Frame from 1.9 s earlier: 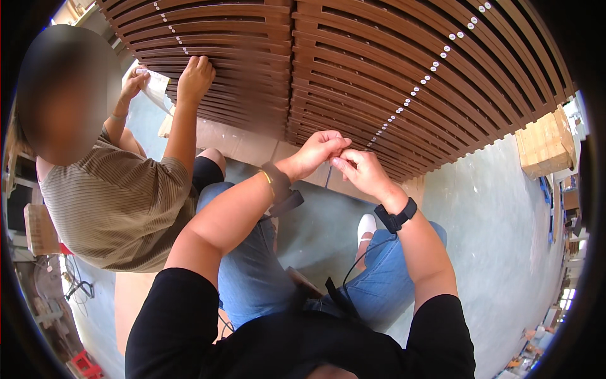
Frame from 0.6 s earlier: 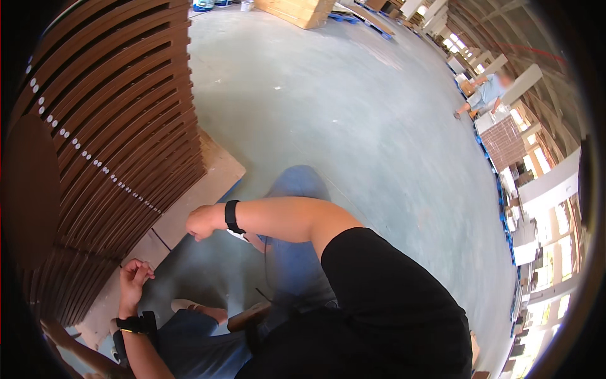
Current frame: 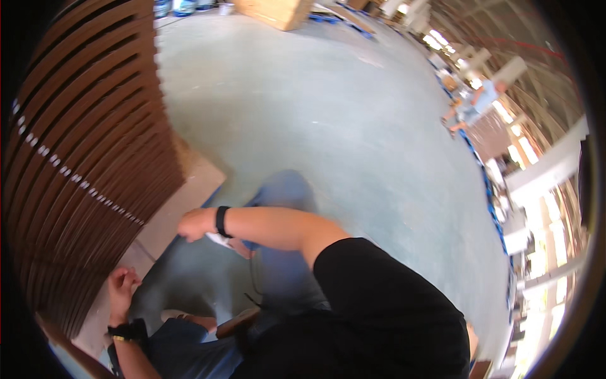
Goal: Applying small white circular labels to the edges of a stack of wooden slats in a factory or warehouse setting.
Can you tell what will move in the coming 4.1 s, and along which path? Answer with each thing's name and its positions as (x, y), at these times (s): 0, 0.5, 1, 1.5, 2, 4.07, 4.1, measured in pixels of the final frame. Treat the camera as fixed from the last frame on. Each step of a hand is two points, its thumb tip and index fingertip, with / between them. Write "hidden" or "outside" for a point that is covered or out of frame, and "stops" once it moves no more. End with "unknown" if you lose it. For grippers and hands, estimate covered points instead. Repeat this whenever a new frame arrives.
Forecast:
left hand: (128, 269)/(131, 278) (123, 276)/(127, 285) (119, 278)/(123, 284) (125, 284)/(129, 288) (126, 285)/(130, 289) (147, 269)/(148, 273) (148, 270)/(149, 274)
right hand: (188, 242)/(184, 235) (172, 293)/(172, 297) (278, 159)/(257, 152) (268, 163)/(246, 159) (268, 164)/(246, 160) (180, 196)/(175, 195) (180, 192)/(176, 191)

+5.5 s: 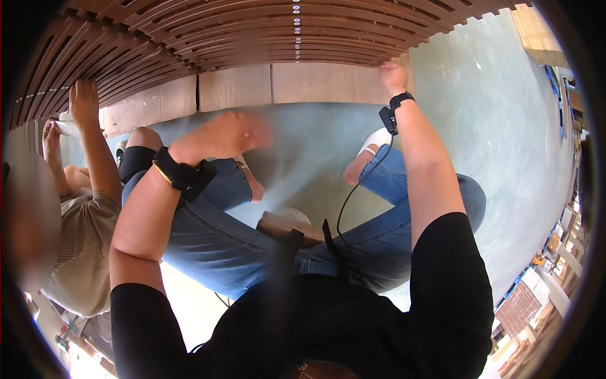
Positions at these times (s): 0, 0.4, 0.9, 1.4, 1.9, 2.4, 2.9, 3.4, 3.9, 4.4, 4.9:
right hand: (378, 69)/(379, 68) (369, 66)/(381, 65) (378, 66)/(384, 66) (377, 64)/(384, 65) (381, 61)/(389, 67) (381, 59)/(391, 61) (381, 59)/(390, 67) (384, 55)/(396, 69) (386, 55)/(395, 65) (374, 51)/(386, 61) (369, 43)/(377, 52)

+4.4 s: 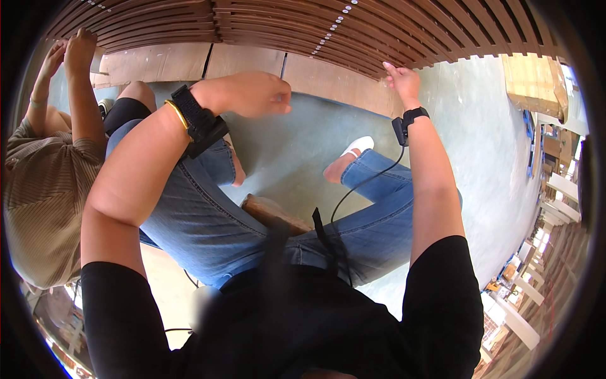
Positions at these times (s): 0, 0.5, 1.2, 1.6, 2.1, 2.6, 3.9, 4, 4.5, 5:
left hand: (286, 109)/(281, 104) (288, 109)/(282, 102) (289, 107)/(285, 99) (288, 105)/(284, 96) (286, 103)/(281, 93) stops
right hand: (383, 64)/(389, 76) (381, 56)/(385, 67) (381, 46)/(385, 58) (380, 42)/(387, 56) (382, 33)/(386, 46) (384, 25)/(389, 39) (390, 13)/(396, 29) (395, 12)/(399, 27) (405, 3)/(405, 19) outside/(409, 16)

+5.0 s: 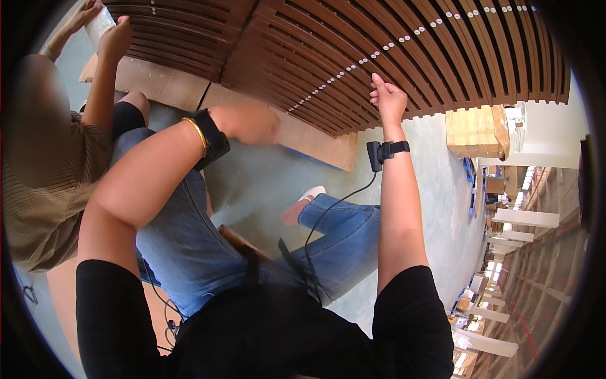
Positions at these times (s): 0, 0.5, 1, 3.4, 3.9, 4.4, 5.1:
right hand: (374, 75)/(373, 87) (381, 70)/(375, 82) (382, 67)/(377, 83) (435, 49)/(415, 61) (441, 54)/(444, 54) (438, 60)/(461, 53) (446, 60)/(474, 53)

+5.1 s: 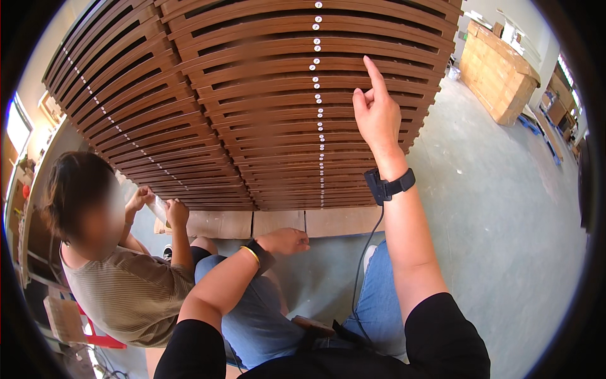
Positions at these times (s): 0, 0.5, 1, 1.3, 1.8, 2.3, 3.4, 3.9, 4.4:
left hand: (307, 249)/(305, 242) (306, 249)/(304, 242) (303, 242)/(301, 237) (300, 239)/(298, 234) stops
right hand: (360, 93)/(369, 60) (358, 84)/(369, 46) (367, 77)/(372, 36) (365, 74)/(371, 30) (368, 56)/(371, 11) (370, 44)/(373, 2) (365, 13)/outside outside outside

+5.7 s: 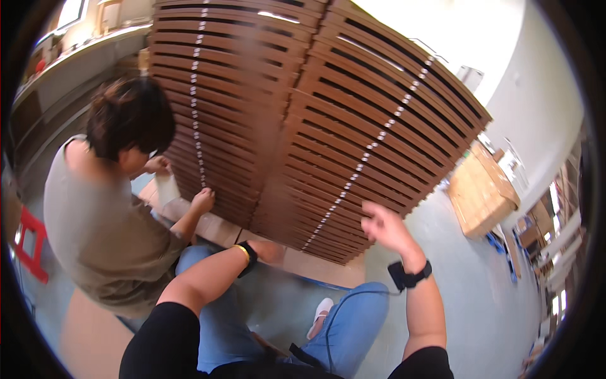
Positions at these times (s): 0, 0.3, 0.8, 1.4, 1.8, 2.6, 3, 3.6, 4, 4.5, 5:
left hand: (281, 264)/(278, 259) (290, 264)/(287, 261) (241, 252)/(239, 248) (257, 253)/(249, 250) (272, 260)/(262, 254) (280, 266)/(269, 261) stops
right hand: (366, 222)/(366, 206) (354, 285)/(355, 275) (317, 314)/(322, 307) (250, 311)/(248, 310) (296, 266)/(296, 264) (288, 287)/(288, 279) (290, 286)/(290, 278) unknown

